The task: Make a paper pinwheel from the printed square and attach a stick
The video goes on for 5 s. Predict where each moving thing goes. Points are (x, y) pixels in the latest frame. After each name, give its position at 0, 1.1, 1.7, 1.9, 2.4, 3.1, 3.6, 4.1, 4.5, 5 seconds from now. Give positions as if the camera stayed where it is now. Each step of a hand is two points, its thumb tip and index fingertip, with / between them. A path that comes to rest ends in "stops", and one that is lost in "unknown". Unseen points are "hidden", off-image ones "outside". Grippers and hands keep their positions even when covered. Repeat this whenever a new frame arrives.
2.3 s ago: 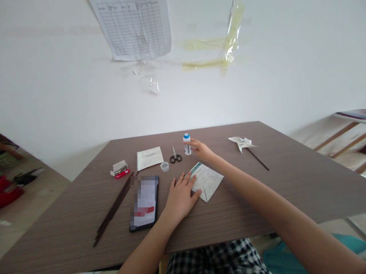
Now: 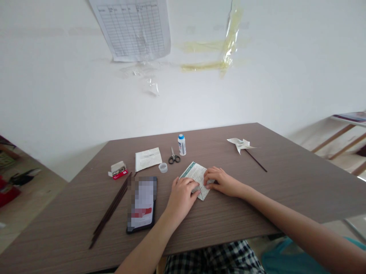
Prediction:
left hand: (197, 190)/(200, 188) (196, 184)/(199, 186) (192, 188)/(195, 182) stops
right hand: (203, 187)/(203, 188) (204, 182)/(207, 187) (204, 179)/(205, 179) (204, 180)/(204, 181) (204, 180)/(203, 184) (205, 180)/(203, 184) (202, 184)/(198, 184) stops

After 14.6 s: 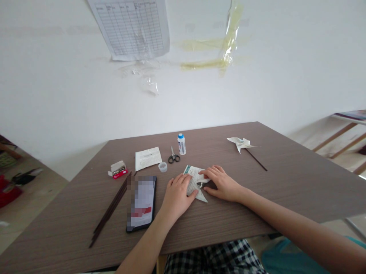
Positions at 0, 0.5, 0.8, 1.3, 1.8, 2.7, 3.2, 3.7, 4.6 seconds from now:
left hand: (192, 189)/(192, 178) (184, 184)/(189, 181) (185, 182)/(188, 177) (190, 182)/(189, 173) (191, 185)/(192, 175) (192, 189)/(194, 181) stops
right hand: (205, 188)/(197, 177) (209, 177)/(200, 174) (208, 178)/(201, 180) (204, 184)/(199, 187) (205, 182)/(196, 180) (201, 184)/(194, 181) stops

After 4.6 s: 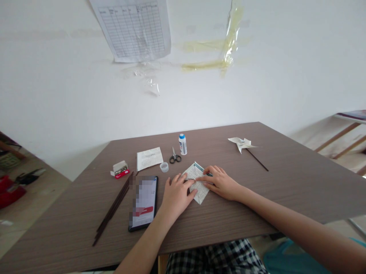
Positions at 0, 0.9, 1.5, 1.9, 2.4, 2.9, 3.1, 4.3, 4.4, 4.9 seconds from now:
right hand: (203, 183)/(195, 181) (203, 183)/(196, 180) (202, 184)/(194, 180) (202, 184)/(194, 178) (200, 188)/(195, 181) (201, 186)/(196, 181) (201, 185)/(195, 180) (203, 184)/(195, 179) (204, 184)/(195, 177) (207, 170)/(198, 160)

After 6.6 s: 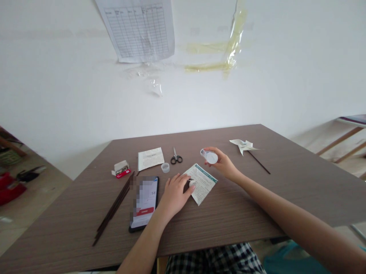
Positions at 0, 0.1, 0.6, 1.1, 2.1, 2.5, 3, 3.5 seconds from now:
white glue bottle with blue top: (209, 156) (209, 155) (198, 168) (203, 163) (202, 150) (192, 147) (186, 145) (181, 144)
right hand: (204, 161)/(202, 152) (203, 162)/(204, 157) (193, 173)/(200, 172) (195, 167)/(203, 169) (206, 157)/(196, 148) (195, 152)/(185, 148) (188, 151)/(181, 148) (185, 148)/(177, 146)

